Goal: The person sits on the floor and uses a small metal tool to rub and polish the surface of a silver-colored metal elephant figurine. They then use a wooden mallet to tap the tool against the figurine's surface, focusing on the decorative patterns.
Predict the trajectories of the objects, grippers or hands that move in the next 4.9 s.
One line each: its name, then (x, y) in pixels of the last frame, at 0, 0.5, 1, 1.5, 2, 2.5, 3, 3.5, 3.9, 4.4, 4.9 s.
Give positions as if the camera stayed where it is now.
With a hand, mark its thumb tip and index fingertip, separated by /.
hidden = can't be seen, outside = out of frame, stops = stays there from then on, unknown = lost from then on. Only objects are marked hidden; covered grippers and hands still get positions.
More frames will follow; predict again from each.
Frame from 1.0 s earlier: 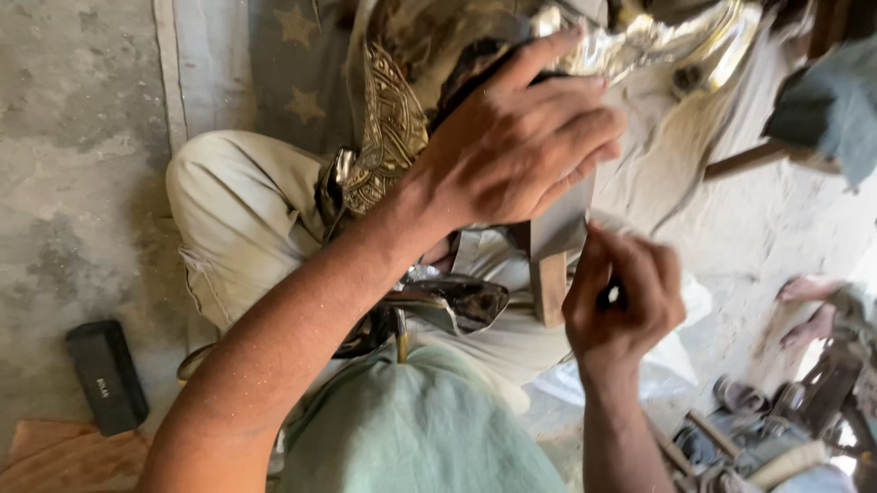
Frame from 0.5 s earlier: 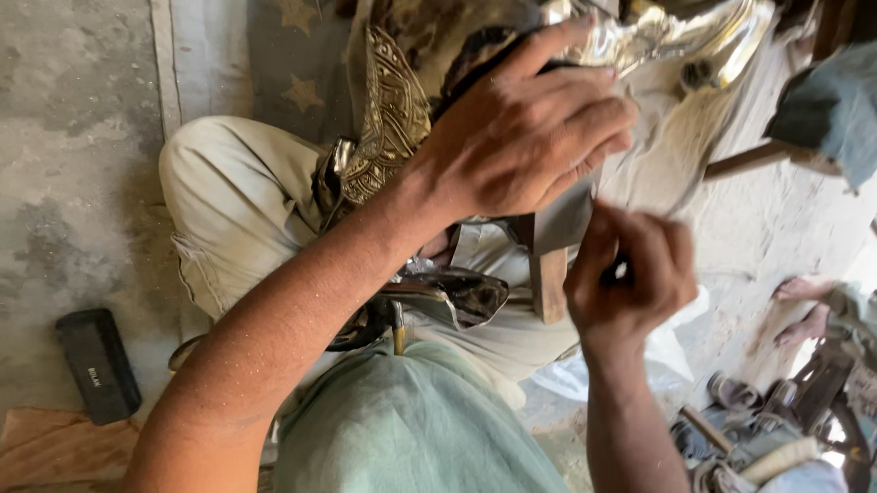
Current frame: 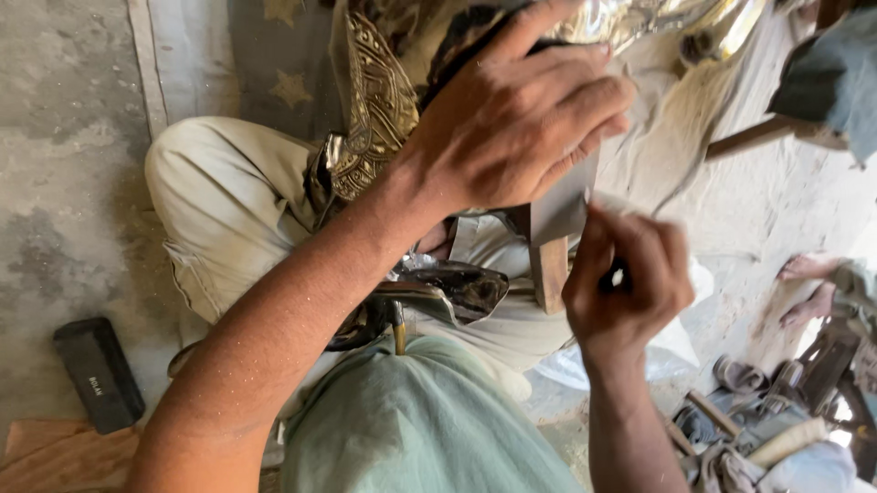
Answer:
small thin metal chisel: (606, 260) (619, 245) (620, 238) (616, 252) (595, 264) (586, 266) (607, 251) (621, 246) (615, 262) (614, 260) (654, 314)
gray sharpening block with wooden base: (560, 200) (560, 198) (562, 199) (561, 197) (560, 197) (563, 200) (558, 201) (560, 205) (561, 206) (563, 203) outside
left hand: (605, 131)/(607, 102) (615, 123)/(608, 104) (615, 122)/(615, 102) (622, 123)/(618, 97) (616, 135)/(609, 106) (621, 138)/(611, 112) (635, 129)/(612, 119) (636, 131)/(619, 114) (634, 134)/(624, 110) (650, 121)/(634, 98) outside
right hand: (605, 205)/(599, 202) (613, 207)/(606, 199) (612, 195)/(612, 187) (612, 195)/(606, 191) (581, 259)/(602, 236) (588, 251)/(592, 228) (600, 203)/(599, 187) (616, 207)/(613, 198) (613, 210)/(610, 201) (597, 212)/(602, 198) (678, 286)/(693, 253)

